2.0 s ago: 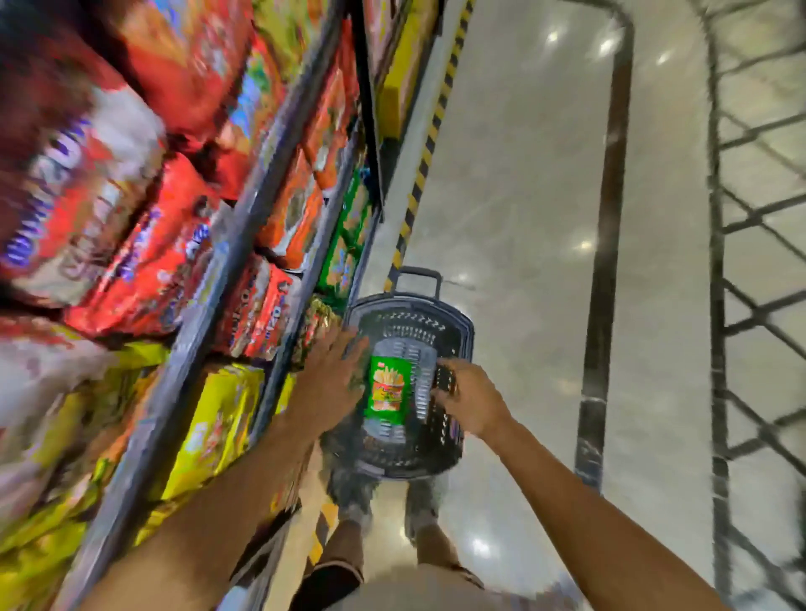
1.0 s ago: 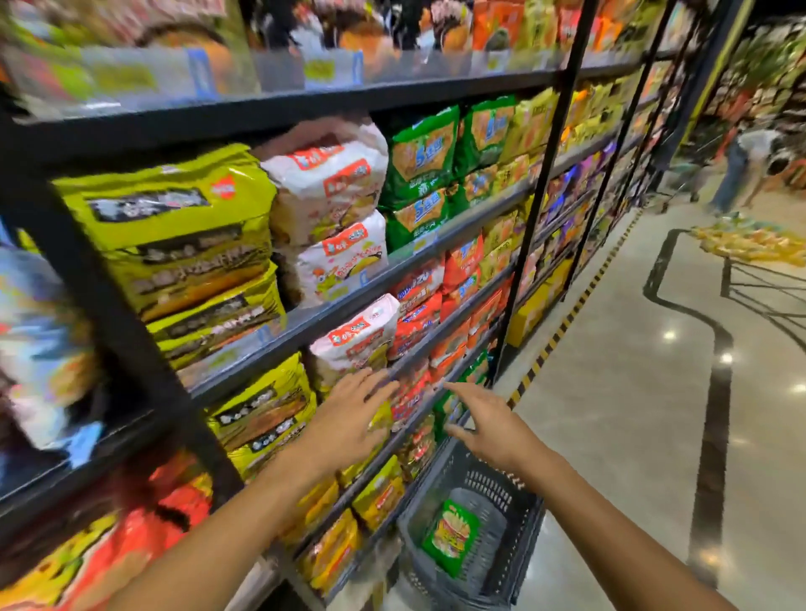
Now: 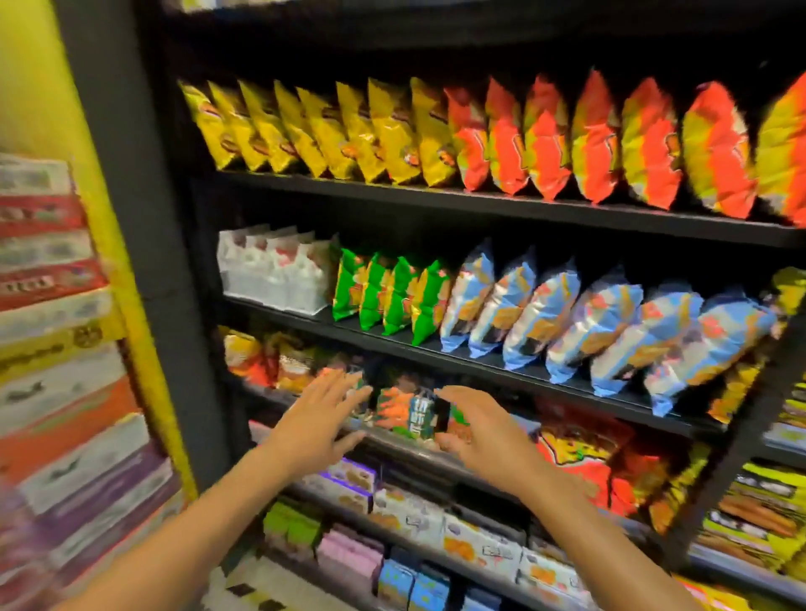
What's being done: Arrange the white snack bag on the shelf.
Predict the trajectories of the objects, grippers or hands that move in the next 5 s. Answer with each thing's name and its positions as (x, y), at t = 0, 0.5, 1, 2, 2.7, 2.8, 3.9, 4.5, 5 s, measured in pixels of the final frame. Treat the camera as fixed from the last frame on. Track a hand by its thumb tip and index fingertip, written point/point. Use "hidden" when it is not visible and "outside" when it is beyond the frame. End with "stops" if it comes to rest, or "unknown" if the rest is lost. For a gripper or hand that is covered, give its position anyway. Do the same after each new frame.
white shrimp cracker bag: (310, 277) (310, 277) (310, 277) (310, 279) (258, 276) (253, 278) (278, 326) (270, 326) (259, 330)
left hand: (362, 438)/(364, 400) (234, 371)/(250, 338) (272, 300)/(274, 270) (264, 286)/(268, 258) (238, 293)/(234, 261) (238, 291)/(230, 261) (244, 294)/(251, 290) (236, 287)/(244, 276) (219, 287)/(221, 287)
right hand: (438, 432)/(438, 385) (293, 364)/(305, 331) (285, 302)/(309, 276) (285, 272)/(311, 264) (224, 274)/(256, 260) (218, 278)/(246, 261) (287, 290)/(297, 286) (295, 293)/(288, 281) (295, 304)/(278, 298)

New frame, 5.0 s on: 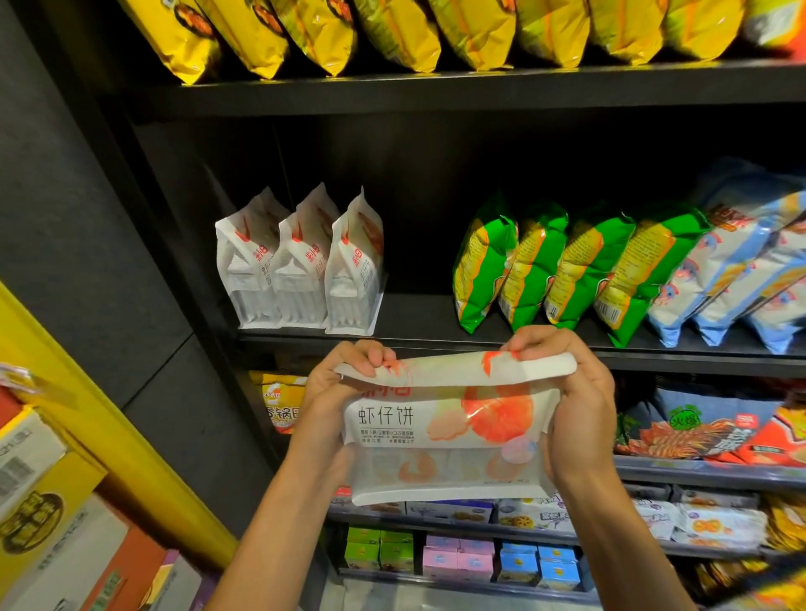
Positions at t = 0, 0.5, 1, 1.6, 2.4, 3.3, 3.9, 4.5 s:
white shrimp cracker bag: (451, 426) (440, 412) (446, 357) (434, 366) (415, 333) (399, 324) (432, 365) (432, 380)
left hand: (400, 392)/(376, 377) (367, 337)/(377, 337) (365, 335)/(363, 295) (455, 409)/(420, 330) (368, 354)/(363, 333) (348, 345)/(336, 322) (349, 356)/(352, 306) (354, 345)/(364, 322)
right hand: (529, 364)/(525, 373) (524, 332)/(497, 337) (532, 337)/(519, 311) (489, 350)/(477, 331) (523, 322)/(489, 303) (469, 373)/(469, 311) (507, 334)/(507, 310) (513, 335)/(477, 336)

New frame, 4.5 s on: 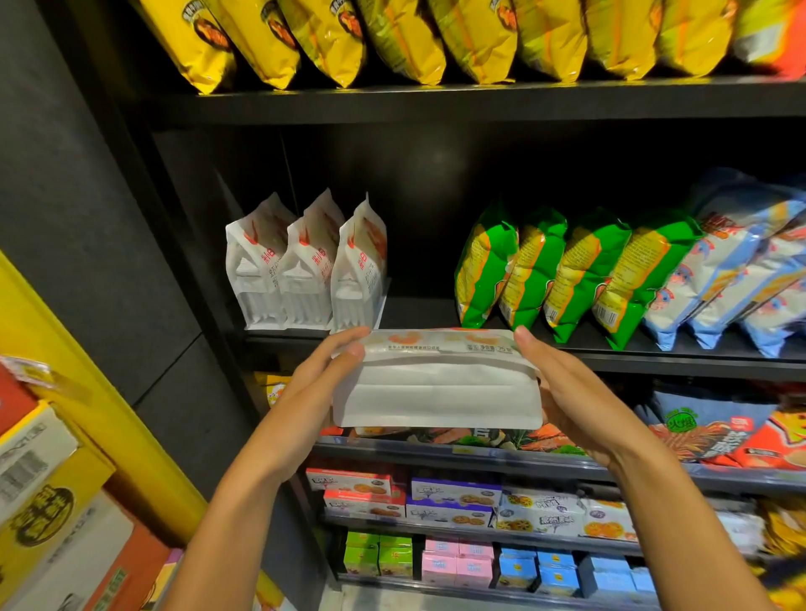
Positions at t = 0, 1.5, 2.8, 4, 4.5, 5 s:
white shrimp cracker bag: (437, 377) (397, 279) (400, 250) stops
white shrimp cracker bag: (359, 266) (359, 266) (315, 284) (410, 372) (418, 386) (419, 394)
left hand: (362, 343)/(371, 322) (398, 355)/(386, 297) (320, 294)/(276, 257) (371, 351)/(356, 320) (373, 357)/(372, 330) (363, 361)/(342, 365)
right hand: (515, 335)/(480, 336) (411, 312)/(424, 262) (418, 310)/(428, 259) (473, 316)/(469, 304) (487, 331)/(472, 312) (493, 346)/(492, 355)

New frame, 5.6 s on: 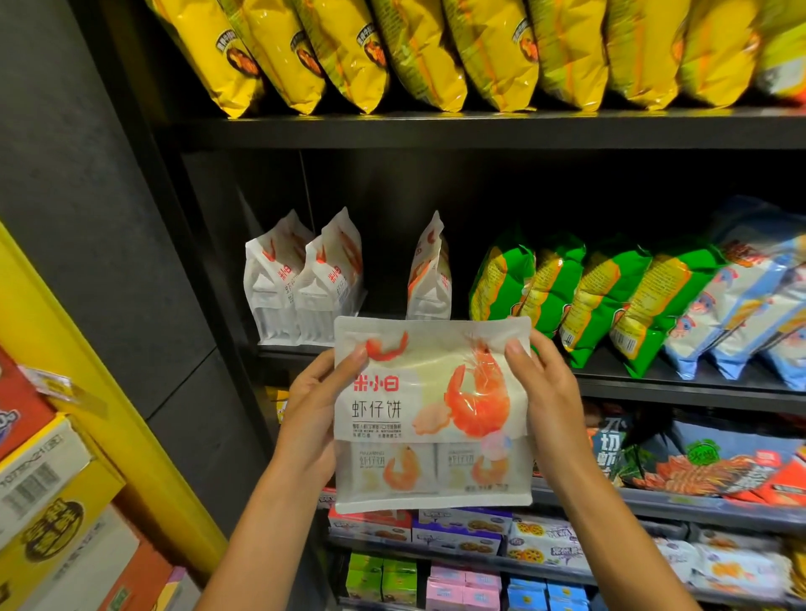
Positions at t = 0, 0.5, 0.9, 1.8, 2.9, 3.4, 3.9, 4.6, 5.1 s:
white shrimp cracker bag: (433, 413) (445, 357) (437, 372) (406, 349) (393, 350) (400, 353) (393, 427) (371, 373) (309, 293)
left hand: (364, 359)/(372, 346) (391, 392)/(391, 331) (451, 424)/(422, 336) (348, 365)/(356, 344) (324, 373)/(347, 359) (339, 395)/(346, 354) (323, 390)/(335, 383) (332, 437)/(319, 381) (319, 362)/(271, 321)
right hand: (506, 348)/(501, 322) (523, 344)/(508, 323) (491, 362)/(474, 345) (495, 336)/(471, 319) (466, 355)/(440, 328) (451, 394)/(449, 353) (442, 392)/(446, 438) (433, 416)/(421, 367) (324, 368)/(359, 278)

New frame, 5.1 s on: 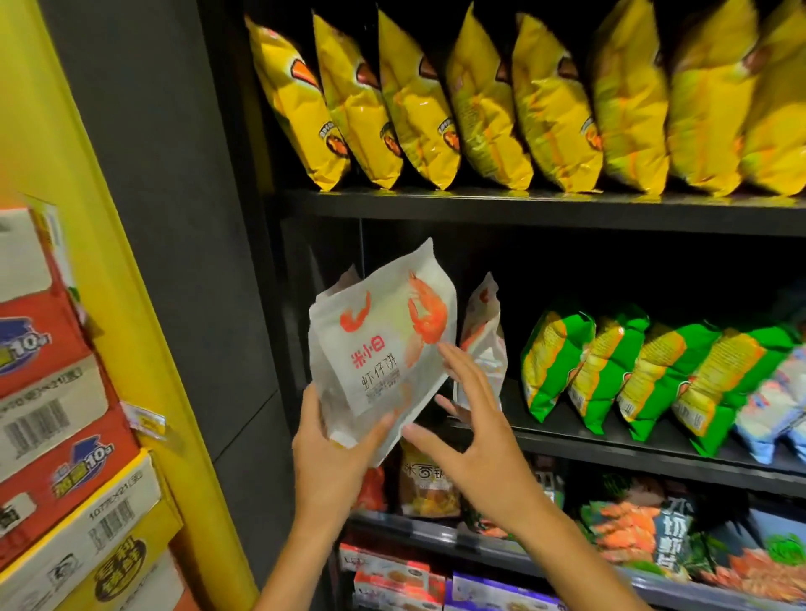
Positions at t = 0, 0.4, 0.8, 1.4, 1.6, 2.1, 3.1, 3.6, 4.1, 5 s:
white shrimp cracker bag: (382, 349) (416, 355) (425, 369) (425, 344) (425, 340) (432, 341) stops
white shrimp cracker bag: (383, 324) (383, 324) (383, 324) (383, 324) (383, 324) (359, 358) (466, 514) (526, 547) outside outside
left hand: (394, 419)/(350, 376) (417, 426)/(382, 363) (400, 441)/(397, 389) (391, 351)/(366, 308) (395, 343)/(370, 310) (368, 368)/(327, 326) (414, 482)/(394, 458) (473, 508)/(460, 466) (519, 582)/(470, 567) (513, 577)/(463, 555)
right hand: (406, 428)/(439, 342) (399, 387)/(432, 329) (431, 395)/(439, 350) (431, 367)/(435, 325) (436, 368)/(431, 321) (417, 386)/(441, 336) (524, 455)/(506, 432) (583, 498)/(578, 466) (626, 544)/(637, 564) (664, 538)/(648, 533)

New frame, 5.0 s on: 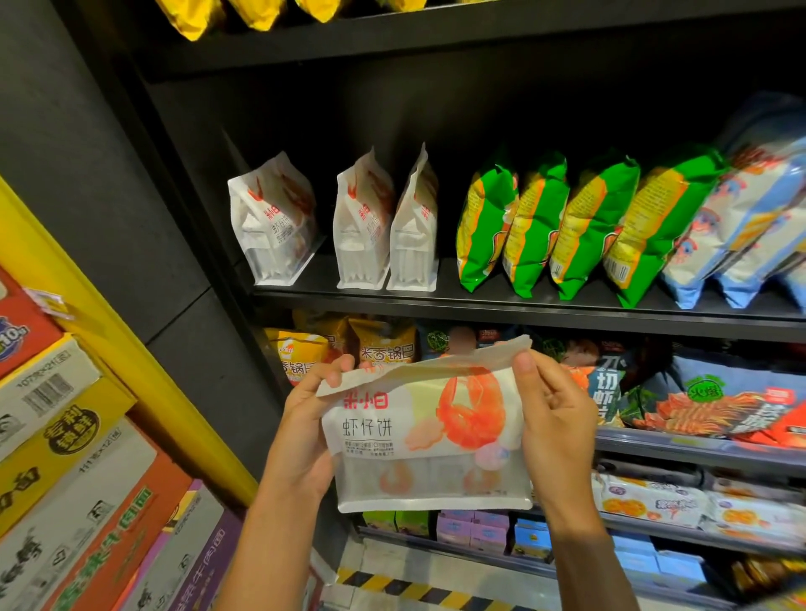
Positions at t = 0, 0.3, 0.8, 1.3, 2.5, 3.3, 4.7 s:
white shrimp cracker bag: (428, 428) (427, 396) (419, 387) (409, 392) (342, 362) (368, 403) (256, 220)
left hand: (369, 397)/(338, 388) (344, 353)/(359, 333) (412, 414)/(371, 319) (404, 420)/(370, 353) (275, 385)/(299, 375) (289, 381)/(303, 379) (284, 287)/(233, 250)
right hand: (523, 359)/(499, 352) (504, 371)/(490, 343) (492, 369)/(486, 341) (467, 374)/(468, 349) (384, 417)/(388, 355) (431, 385)/(414, 386) (244, 259)/(284, 196)

